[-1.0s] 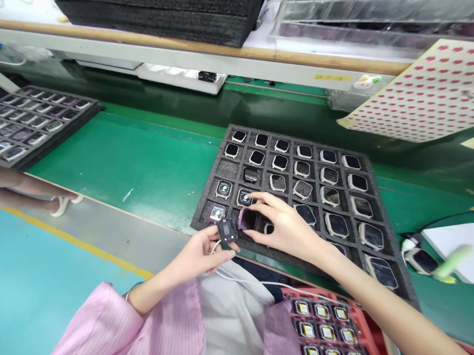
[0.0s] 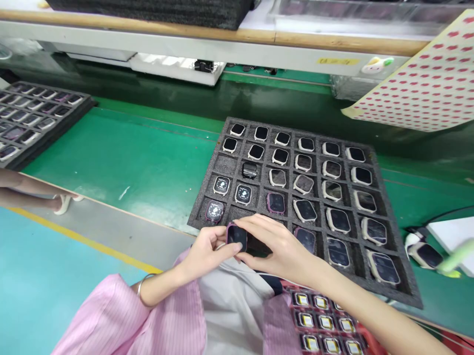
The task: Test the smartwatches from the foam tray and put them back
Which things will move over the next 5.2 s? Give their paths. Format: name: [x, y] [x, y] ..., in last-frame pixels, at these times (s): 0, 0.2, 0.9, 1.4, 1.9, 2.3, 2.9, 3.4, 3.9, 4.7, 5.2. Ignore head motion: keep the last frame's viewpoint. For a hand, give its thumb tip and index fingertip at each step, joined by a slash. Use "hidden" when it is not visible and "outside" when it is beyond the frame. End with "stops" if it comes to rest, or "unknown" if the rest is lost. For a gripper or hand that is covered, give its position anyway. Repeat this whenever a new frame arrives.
black charging puck with white cable: hidden hidden hidden hidden hidden [241, 263] [255, 223] [263, 232] hidden hidden [257, 240]
purple smartwatch: [237, 238] [237, 238] [236, 240] [236, 240] [236, 241] [245, 220] stops
silver smartwatch: hidden hidden hidden hidden hidden hidden [276, 235] [284, 235] [271, 236] [271, 243] [287, 230]
left hand: [245, 243]/[243, 242] [245, 243]/[244, 243] [242, 246]/[238, 248] [242, 246]/[239, 247] [244, 246]/[240, 249] [246, 287]/[245, 269] [267, 247]/[263, 234] [277, 263]/[274, 237] [278, 245]/[274, 241] [276, 249]/[269, 248] [272, 264]/[265, 245]
right hand: [241, 247]/[232, 225] [239, 248]/[231, 224] [240, 253]/[231, 226] [238, 253]/[231, 226] [237, 253]/[231, 229] [242, 229]/[241, 211] [276, 241]/[271, 227] [286, 243]/[281, 221] [274, 246]/[264, 226] [270, 255]/[266, 227] [279, 240]/[277, 220]

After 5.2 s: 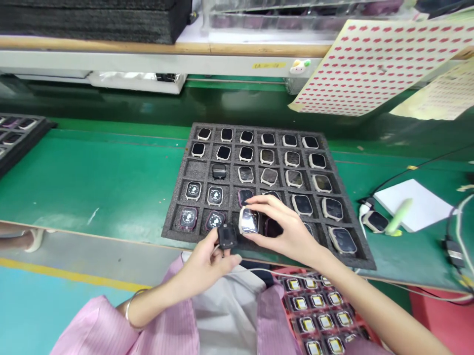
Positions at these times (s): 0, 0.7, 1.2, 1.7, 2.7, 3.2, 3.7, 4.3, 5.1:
black charging puck with white cable: [227, 236] [255, 228] hidden hidden hidden hidden hidden hidden [271, 236]
purple smartwatch: [273, 227] [278, 230] [259, 236] [258, 237] [259, 242] [259, 243] [256, 242] [262, 243] [290, 234]
left hand: [241, 256]/[237, 239] [270, 250]/[265, 233] [268, 251]/[264, 240] [268, 245]/[266, 239] [268, 247]/[268, 242] [268, 248]/[266, 244] [264, 249]/[261, 250] [268, 249]/[267, 240] [290, 258]/[283, 243]
right hand: [246, 232]/[242, 213] [277, 236]/[276, 223] [260, 247]/[254, 223] [261, 250]/[253, 225] [257, 255]/[253, 229] [261, 259]/[253, 227] [264, 244]/[253, 228] [259, 258]/[255, 229] [306, 247]/[299, 231]

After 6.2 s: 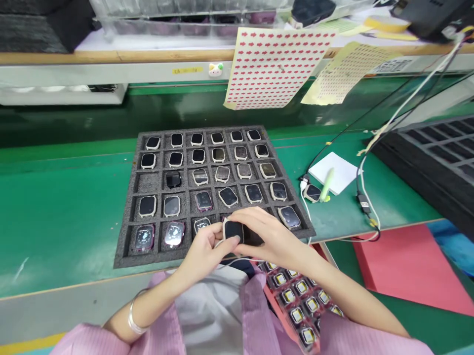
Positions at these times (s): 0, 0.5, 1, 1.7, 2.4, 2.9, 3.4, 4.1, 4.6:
black charging puck with white cable: hidden hidden hidden [237, 237] [250, 227] [235, 241] hidden hidden hidden
silver smartwatch: [233, 233] [234, 236] [237, 238] [254, 233] [266, 215] stops
silver smartwatch: [290, 218] [290, 218] [290, 218] [290, 218] [293, 217] [247, 229] [245, 234] [247, 235] [251, 239]
left hand: [240, 237]/[238, 239] [244, 240]/[237, 245] [244, 242]/[235, 248] [257, 270]/[248, 249] [263, 243]/[260, 241] [262, 247]/[256, 233] [254, 240]/[253, 240] [255, 240]/[254, 240] [261, 245]/[258, 240]
right hand: [233, 246]/[228, 224] [232, 254]/[230, 226] [235, 257]/[231, 228] [253, 248]/[247, 220] [291, 227]/[283, 210] [248, 238]/[238, 218] [244, 247]/[241, 220] [244, 251]/[242, 221] [251, 252]/[248, 225]

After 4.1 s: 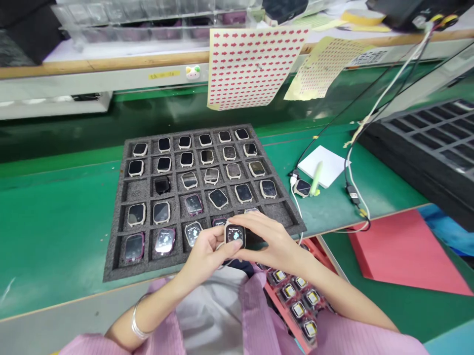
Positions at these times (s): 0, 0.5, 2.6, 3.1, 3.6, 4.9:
purple smartwatch: [133, 248] [133, 248] [120, 234] [134, 227] [146, 221] [160, 230]
purple smartwatch: [164, 241] [164, 241] hidden hidden hidden [186, 221]
silver smartwatch: [235, 236] [242, 241] hidden hidden hidden [259, 212]
left hand: [242, 241]/[243, 241] [248, 245]/[247, 240] [135, 231]/[138, 223] unknown

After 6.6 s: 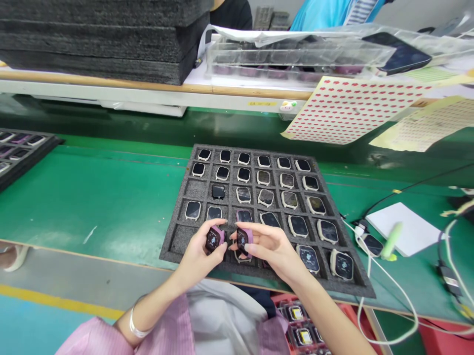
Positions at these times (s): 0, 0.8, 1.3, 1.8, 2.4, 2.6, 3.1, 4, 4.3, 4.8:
purple smartwatch: [215, 239] [216, 236] [217, 237] [216, 238] [192, 237] [188, 234] [185, 234] [178, 242] stops
purple smartwatch: [244, 240] [248, 234] [248, 237] [246, 239] [213, 241] [212, 248] stops
silver smartwatch: [243, 255] [243, 255] [243, 255] [243, 255] [243, 255] [243, 255] [243, 255] [240, 255] [253, 270] [253, 250]
purple smartwatch: hidden hidden hidden hidden [265, 249] [265, 249] [265, 251] [279, 264] [295, 259] [285, 245]
left hand: [224, 243]/[224, 222] [221, 240]/[221, 220] [219, 240]/[223, 221] [218, 243]/[221, 221] [197, 234]/[200, 218] [191, 232]/[196, 217] [198, 250]/[193, 216] [232, 249]/[243, 243] [259, 266]/[255, 265] [262, 243]/[255, 224]
right hand: [245, 248]/[238, 224] [252, 234]/[241, 215] [250, 237]/[242, 218] [241, 251]/[240, 215] [215, 250]/[210, 225] [256, 247]/[255, 238] [268, 254]/[265, 244] [276, 261]/[275, 245] [293, 258]/[292, 248] [293, 245]/[283, 225]

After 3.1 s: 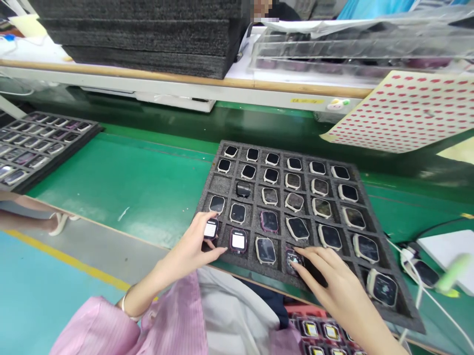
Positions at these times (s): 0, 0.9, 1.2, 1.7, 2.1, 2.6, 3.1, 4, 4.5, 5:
purple smartwatch: [212, 229] [204, 236] [204, 236] [204, 236] [204, 236] [204, 236] [204, 236] [204, 236] hidden hidden
silver smartwatch: [266, 250] [264, 259] [282, 277] [286, 256] [280, 255] [277, 255] [280, 263] [285, 267] hidden hidden
purple smartwatch: [295, 260] [311, 277] [335, 275] [323, 258] [323, 261] [323, 264] [326, 275] [331, 281] [323, 283] [328, 287]
left hand: [224, 247]/[221, 213] [255, 252]/[267, 248] [288, 275]/[282, 273] [297, 251]/[287, 231] [288, 262]/[290, 237] [283, 260]/[286, 234] [290, 266]/[290, 246] [302, 271]/[284, 244] unknown
right hand: [298, 264]/[295, 253] [308, 274]/[307, 256] [332, 274]/[330, 263] [334, 260]/[321, 236] [330, 265]/[319, 241] [333, 268]/[320, 242] [332, 278]/[320, 250] [339, 289]/[317, 255] [325, 295]/[308, 257] [333, 296]/[311, 258]

